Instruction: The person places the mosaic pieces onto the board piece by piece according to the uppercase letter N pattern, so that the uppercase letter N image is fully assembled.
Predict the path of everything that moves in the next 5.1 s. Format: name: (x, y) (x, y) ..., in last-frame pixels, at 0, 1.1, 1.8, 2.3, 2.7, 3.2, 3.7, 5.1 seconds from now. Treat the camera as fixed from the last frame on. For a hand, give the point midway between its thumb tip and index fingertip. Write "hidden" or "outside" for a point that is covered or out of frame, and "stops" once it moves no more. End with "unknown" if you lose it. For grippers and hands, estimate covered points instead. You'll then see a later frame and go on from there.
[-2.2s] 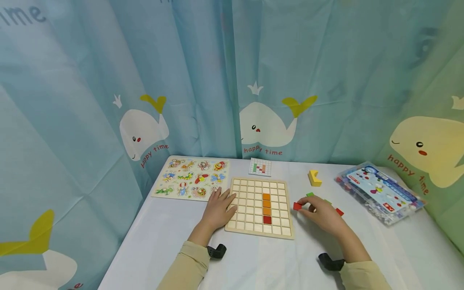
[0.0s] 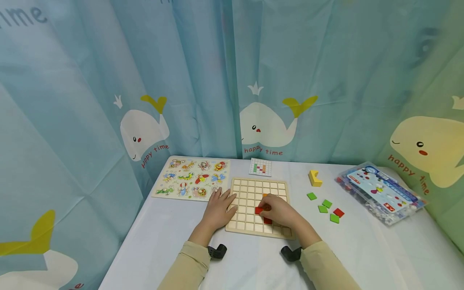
right hand: (268, 212) (268, 212) (277, 207) (309, 201) (337, 202) (348, 208) (348, 212) (345, 206)

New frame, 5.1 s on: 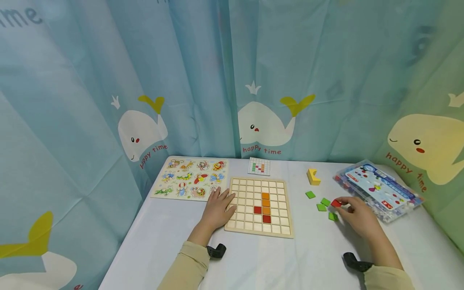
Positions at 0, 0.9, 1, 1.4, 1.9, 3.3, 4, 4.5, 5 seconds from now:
red square tile: (336, 204) (276, 200) (272, 199) (260, 198) (252, 197) (249, 201) stops
right hand: (344, 205) (284, 201) (280, 200) (269, 200) (261, 199) (258, 202) (259, 202) (268, 199) (296, 199)

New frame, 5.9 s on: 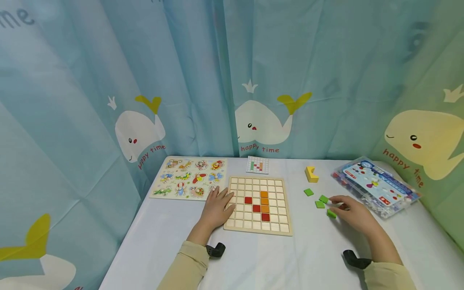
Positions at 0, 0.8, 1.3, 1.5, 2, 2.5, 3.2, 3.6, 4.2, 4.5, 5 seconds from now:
green square tile: (331, 213) (331, 213) (332, 212) (332, 212) (332, 211) (331, 206) (294, 198) (275, 194) (264, 191) (259, 190) (251, 190)
right hand: (337, 204) (336, 209) (337, 211) (337, 211) (337, 211) (336, 206) (301, 199) (282, 195) (270, 193) (265, 192) (257, 191)

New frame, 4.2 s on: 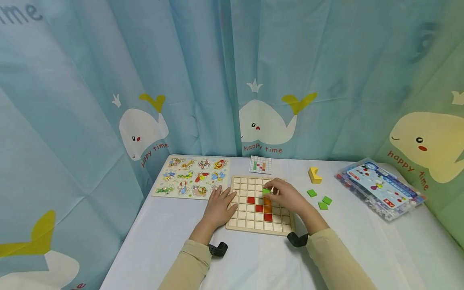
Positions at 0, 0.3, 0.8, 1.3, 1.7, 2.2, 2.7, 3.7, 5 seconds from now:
green square tile: (267, 191) (262, 190) (254, 190) (247, 192) (244, 192) stops
right hand: (273, 193) (268, 192) (260, 191) (253, 192) (250, 192) (250, 193) (250, 193) (271, 188) (337, 194)

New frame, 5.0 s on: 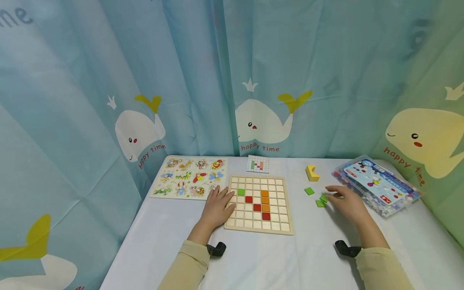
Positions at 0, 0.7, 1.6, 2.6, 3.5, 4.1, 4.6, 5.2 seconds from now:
green square tile: (324, 198) (325, 198) (325, 198) (323, 194) (282, 189) (257, 191) (246, 194) (241, 198)
right hand: (334, 192) (334, 197) (333, 198) (331, 194) (291, 189) (266, 191) (254, 195) (250, 199)

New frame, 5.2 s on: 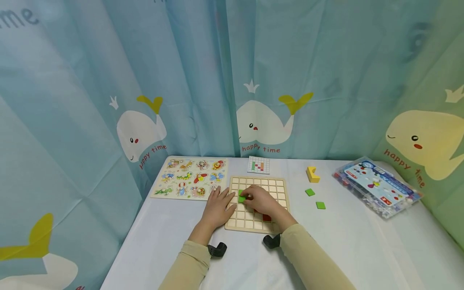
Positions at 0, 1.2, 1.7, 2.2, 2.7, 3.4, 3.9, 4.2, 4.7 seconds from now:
right hand: (250, 199) (250, 199) (259, 196) (280, 194) (306, 194) (328, 202) stops

